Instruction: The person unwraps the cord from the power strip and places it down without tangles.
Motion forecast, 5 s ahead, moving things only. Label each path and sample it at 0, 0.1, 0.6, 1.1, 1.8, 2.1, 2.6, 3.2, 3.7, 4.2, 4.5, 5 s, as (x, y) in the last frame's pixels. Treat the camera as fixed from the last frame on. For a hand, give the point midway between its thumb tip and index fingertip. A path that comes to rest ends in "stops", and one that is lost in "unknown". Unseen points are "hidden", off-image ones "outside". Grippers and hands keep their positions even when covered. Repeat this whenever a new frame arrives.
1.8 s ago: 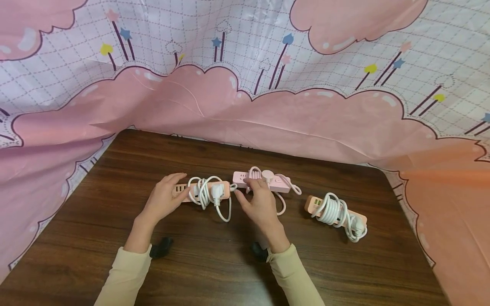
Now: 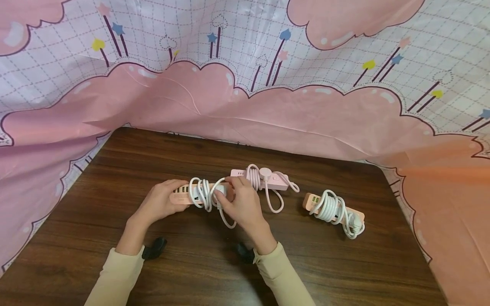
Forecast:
peach power strip with white cord: (201, 194) (201, 193) (227, 190) (256, 193) (262, 192) (257, 190) (244, 176) (238, 171) (240, 175) (245, 181) (244, 184) (244, 189)
left hand: (192, 194) (193, 194) (217, 191) (243, 194) (249, 193) (244, 192) (232, 182) (225, 175) (228, 179) (232, 183) (231, 185) (232, 190)
right hand: (225, 186) (228, 186) (252, 189) (282, 193) (287, 196) (287, 197) (296, 219) (321, 245) (325, 257) (304, 212) (278, 207) (293, 195)

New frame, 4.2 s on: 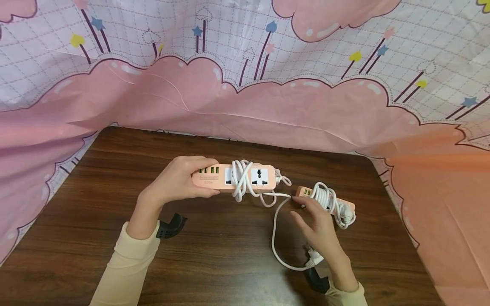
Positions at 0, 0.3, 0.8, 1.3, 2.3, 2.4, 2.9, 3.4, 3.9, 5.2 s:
peach power strip with white cord: (234, 177) (234, 180) (235, 185) (230, 181) (237, 187) (237, 187) (236, 174) (240, 198) (237, 204) (216, 167)
left hand: (222, 180) (221, 181) (222, 186) (218, 182) (224, 188) (225, 188) (223, 178) (227, 195) (226, 198) (204, 169)
right hand: (295, 206) (269, 201) (283, 189) (293, 203) (295, 178) (298, 170) (293, 181) (301, 168) (342, 160) (340, 267)

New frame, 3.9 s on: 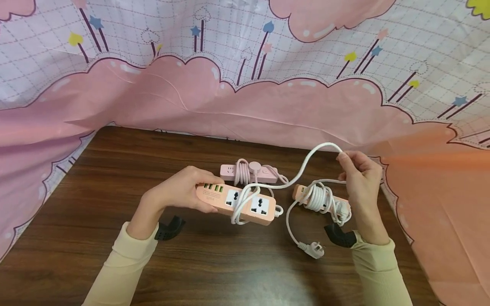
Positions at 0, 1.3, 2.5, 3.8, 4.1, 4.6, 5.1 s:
peach power strip with white cord: (236, 201) (215, 165) (220, 175) (221, 178) (217, 175) (200, 185) (144, 176)
left hand: (224, 196) (203, 168) (207, 174) (209, 178) (204, 177) (189, 185) (138, 180)
right hand: (338, 157) (336, 263) (315, 237) (285, 202) (288, 199) (352, 171) (380, 209)

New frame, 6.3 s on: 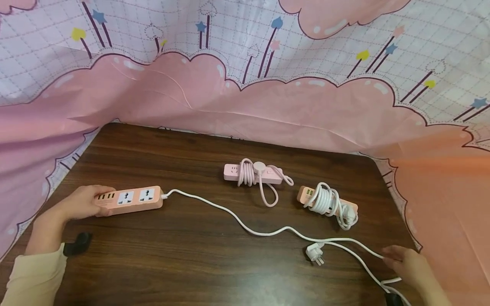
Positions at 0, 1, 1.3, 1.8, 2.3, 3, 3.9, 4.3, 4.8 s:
left hand: (120, 200) (155, 181) (183, 175) (210, 170) (228, 170) (235, 169) (242, 177) stops
right hand: (382, 255) (364, 234) (351, 221) (318, 200) (289, 183) (273, 171) (268, 168) stops

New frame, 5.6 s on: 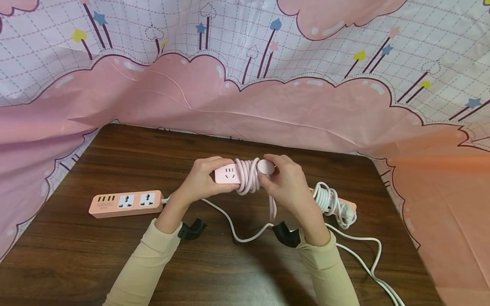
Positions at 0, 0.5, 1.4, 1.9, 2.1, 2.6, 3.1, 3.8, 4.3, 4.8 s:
pink power strip with pink cord: (251, 174) (253, 178) (239, 165) (241, 175) (235, 166) (224, 152) (231, 154) (235, 157) stops
left hand: (240, 176) (241, 178) (223, 168) (224, 175) (220, 168) (210, 156) (215, 158) (218, 162) stops
right hand: (265, 166) (269, 172) (294, 181) (346, 148) (362, 159) (341, 211) (323, 232) (312, 211) (283, 182) (268, 179)

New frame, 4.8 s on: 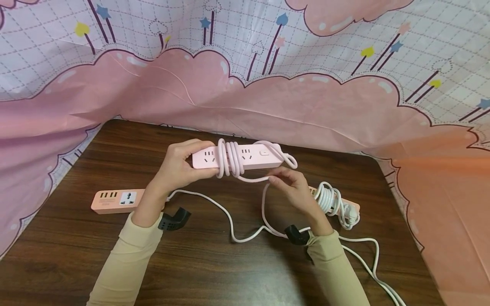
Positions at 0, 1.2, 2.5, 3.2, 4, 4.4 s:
pink power strip with pink cord: (237, 157) (233, 156) (223, 152) (217, 144) (222, 147) (226, 151)
left hand: (221, 160) (215, 160) (209, 155) (200, 148) (205, 150) (209, 154)
right hand: (272, 178) (294, 179) (337, 223) (352, 264) (332, 259) (296, 210)

